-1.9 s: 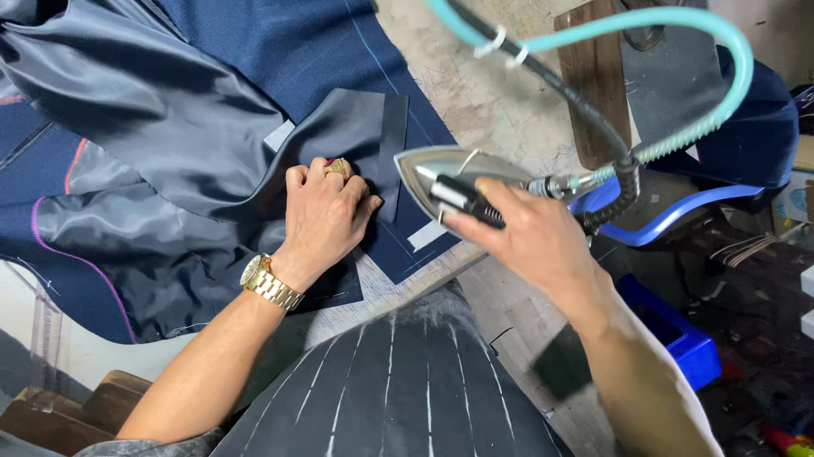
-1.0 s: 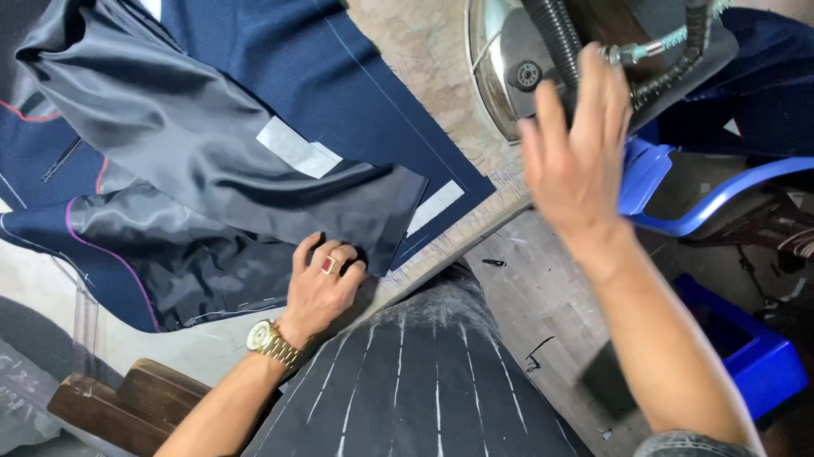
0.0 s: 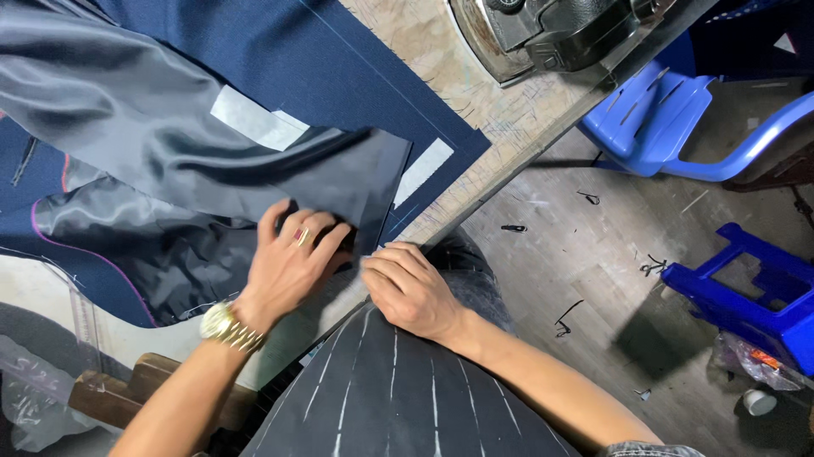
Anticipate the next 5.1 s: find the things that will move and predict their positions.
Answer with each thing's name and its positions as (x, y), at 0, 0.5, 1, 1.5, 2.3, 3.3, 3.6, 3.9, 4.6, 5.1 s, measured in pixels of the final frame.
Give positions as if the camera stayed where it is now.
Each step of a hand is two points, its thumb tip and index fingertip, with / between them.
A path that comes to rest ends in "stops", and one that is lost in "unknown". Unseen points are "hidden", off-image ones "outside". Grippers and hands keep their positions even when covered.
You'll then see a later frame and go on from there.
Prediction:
grey satin jacket lining: (178, 133) (171, 141) (159, 132) (146, 130) (156, 129) (196, 137) (200, 138) (204, 139) (208, 136) (147, 115)
left hand: (346, 246)/(342, 228) (330, 274)/(322, 269) (293, 170)/(285, 147) (289, 166)/(284, 140) (296, 168)/(290, 142) (302, 168)/(299, 145) (303, 170)/(301, 145) (304, 169)/(301, 145) (301, 168)/(302, 143) (292, 164)/(292, 145)
right hand: (363, 272)/(357, 268) (364, 252)/(376, 255) (356, 259)/(364, 264) (361, 256)/(366, 262) (358, 257)/(364, 259) (362, 258)/(363, 266) (366, 255)/(367, 262) (367, 255)/(377, 260) (368, 247)/(379, 238) (356, 255)/(371, 243)

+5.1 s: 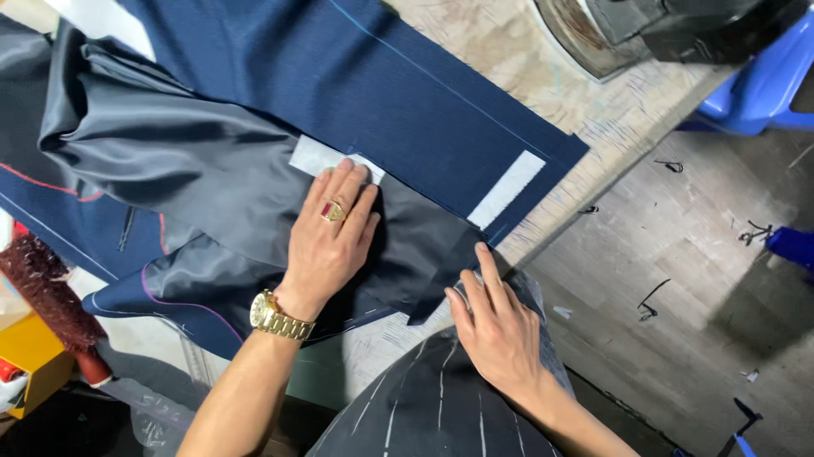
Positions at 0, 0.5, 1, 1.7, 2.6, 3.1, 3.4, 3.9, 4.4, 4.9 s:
steam iron with black handle: (642, 28) (642, 28) (642, 28) (642, 28) (642, 28) (642, 28) (642, 28) (642, 28) (558, 102) (482, 170)
grey satin jacket lining: (235, 184) (227, 183) (251, 177) (299, 193) (298, 203) (210, 188) (195, 191) (189, 167) (189, 173) (192, 179)
left hand: (374, 207)/(373, 190) (371, 207)/(372, 187) (383, 206)/(389, 186) (390, 208)/(399, 186) (388, 208)/(397, 193) (337, 165)/(294, 118) (411, 176)/(402, 148) (390, 147)/(392, 122) (379, 135)/(396, 94) (373, 125)/(393, 87)
right hand: (449, 293)/(464, 279) (439, 288)/(454, 273) (424, 280)/(436, 255) (458, 292)/(467, 271) (454, 298)/(469, 284) (500, 293)/(514, 277) (541, 175)/(554, 159) outside (556, 99)/(561, 32) (454, 213)/(478, 155)

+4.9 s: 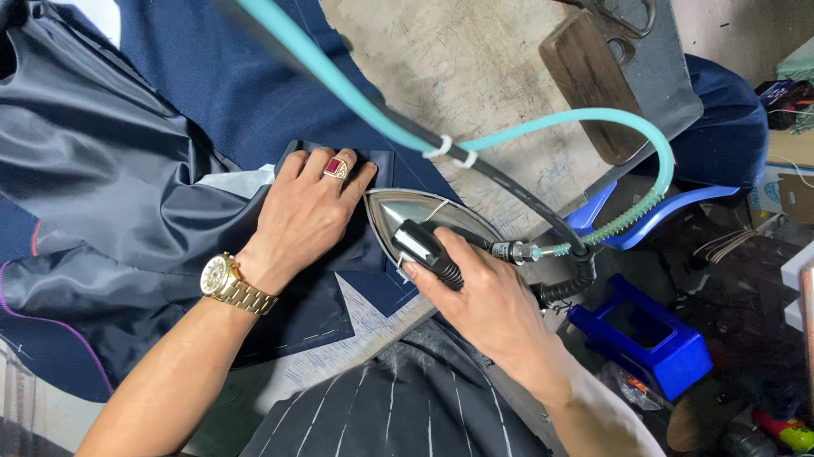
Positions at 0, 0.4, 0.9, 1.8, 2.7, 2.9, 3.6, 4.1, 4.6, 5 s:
steam iron with black handle: (432, 244) (439, 241) (471, 205) (485, 211) (476, 226) (430, 228) (458, 179) (533, 102) (517, 125) (504, 145)
grey satin jacket lining: (153, 190) (155, 192) (156, 191) (160, 196) (157, 201) (157, 202) (163, 201) (198, 246) stops
dark wooden clapper block: hidden hidden hidden hidden (112, 441) (112, 441) (112, 441) (112, 441) outside outside
left hand: (351, 186)/(375, 161) (350, 186)/(373, 162) (353, 186)/(374, 161) (342, 206)/(357, 193) (322, 224)/(339, 212) (308, 235)/(326, 221) (333, 250)/(348, 237) (328, 291)/(345, 275) (128, 441)/(102, 432) outside
right hand: (413, 276)/(433, 233) (413, 265)/(438, 229) (453, 214)/(482, 186) (472, 230)/(493, 197) (456, 257)/(479, 215) (420, 255)/(432, 227) (447, 182)/(472, 148) (538, 62)/(572, 34) unknown

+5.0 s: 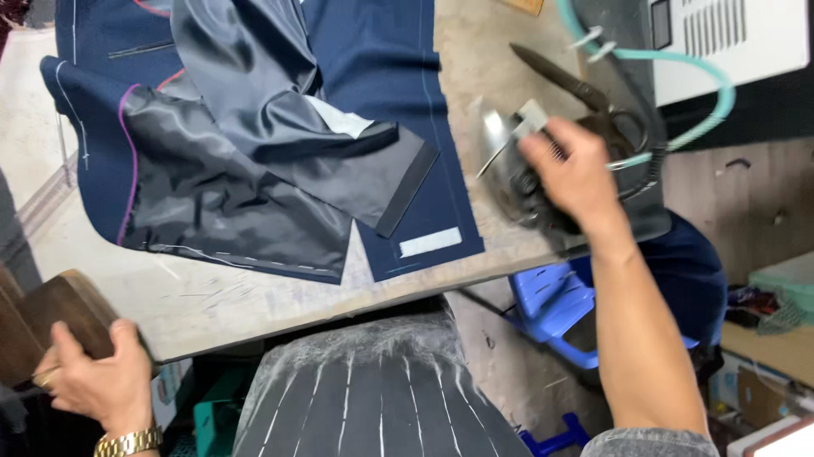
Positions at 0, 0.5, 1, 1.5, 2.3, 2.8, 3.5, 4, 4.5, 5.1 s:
steam iron with black handle: (528, 165) (465, 178) (553, 159) (558, 108) (561, 136) (561, 136) hidden hidden hidden hidden
grey satin jacket lining: (273, 133) (273, 133) (273, 133) (273, 133) (273, 133) (282, 99) (292, 128) (301, 136) (309, 140) (322, 145)
dark wooden clapper block: (74, 317) (341, 209) (453, 180) (226, 290) (94, 328) (94, 328) hidden hidden hidden hidden
left hand: (124, 322)/(57, 322) (355, 243)/(326, 213) (448, 212)/(443, 176) (257, 307)/(215, 299) (187, 295)/(176, 296) (324, 192)/(326, 196) (376, 238)/(377, 237) stops
right hand: (527, 135)/(535, 134) (447, 186)/(458, 153) (538, 143)/(553, 129) (569, 77)/(576, 94) (473, 205)/(477, 203) (395, 193)/(420, 189) (350, 281)/(357, 285) (357, 283)/(359, 285) (364, 285)/(366, 288) (377, 280)/(382, 277)

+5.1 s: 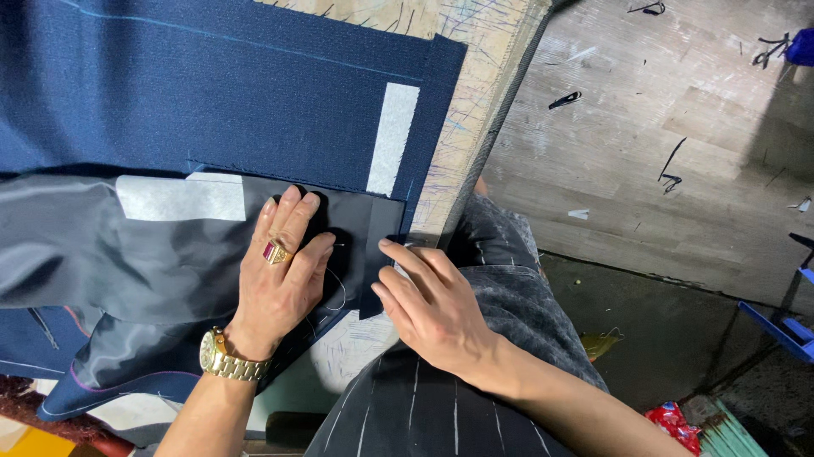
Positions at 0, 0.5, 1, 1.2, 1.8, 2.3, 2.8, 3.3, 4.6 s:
grey satin jacket lining: (146, 254) (150, 253) (134, 251) (124, 252) (102, 258) (103, 255) (132, 253) stops
sewing needle with white thread: (338, 244) (338, 245) (337, 247) (331, 246) (275, 224) (275, 222) (329, 215) (351, 206) (352, 207)
left hand: (330, 242)/(331, 236) (330, 241)/(332, 237) (330, 245)/(330, 237) (322, 244)/(323, 236) (261, 231)/(264, 220) (262, 230)/(263, 220) (302, 216)/(314, 212) (328, 204)/(337, 198) (332, 202)/(340, 199)
right hand: (375, 284)/(375, 276) (370, 282)/(371, 275) (352, 278)/(357, 262) (351, 275)/(356, 257) (350, 275)/(358, 263) (350, 274)/(357, 262) (360, 269)/(369, 262) (362, 269)/(370, 260) (343, 279)/(351, 262)

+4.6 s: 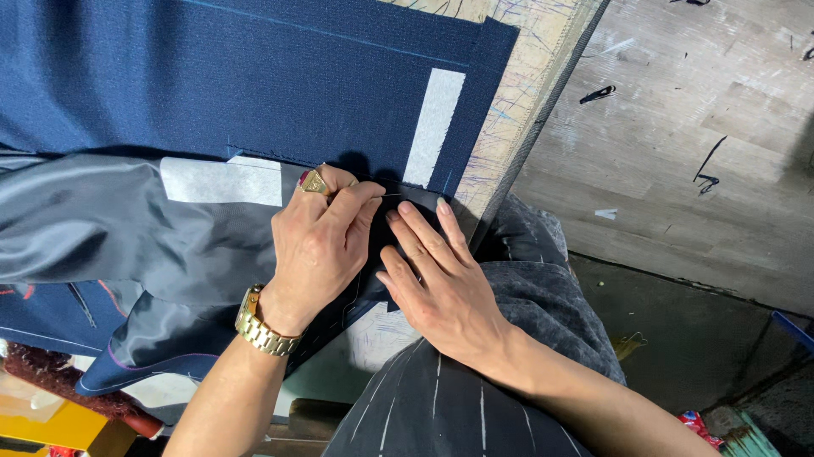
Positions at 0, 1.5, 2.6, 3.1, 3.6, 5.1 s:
sewing needle with white thread: (390, 196) (387, 193) (386, 195) (384, 216) (382, 237) (389, 195)
left hand: (370, 190)/(378, 187) (373, 193)/(372, 185) (373, 195)/(378, 193) (372, 229)/(377, 234) (371, 236)/(376, 239) (376, 195)/(383, 196)
right hand: (378, 269)/(388, 253) (416, 235)/(428, 214) (419, 213)/(431, 208) (419, 205)/(437, 200) (414, 208)/(434, 201) (410, 213)/(428, 213)

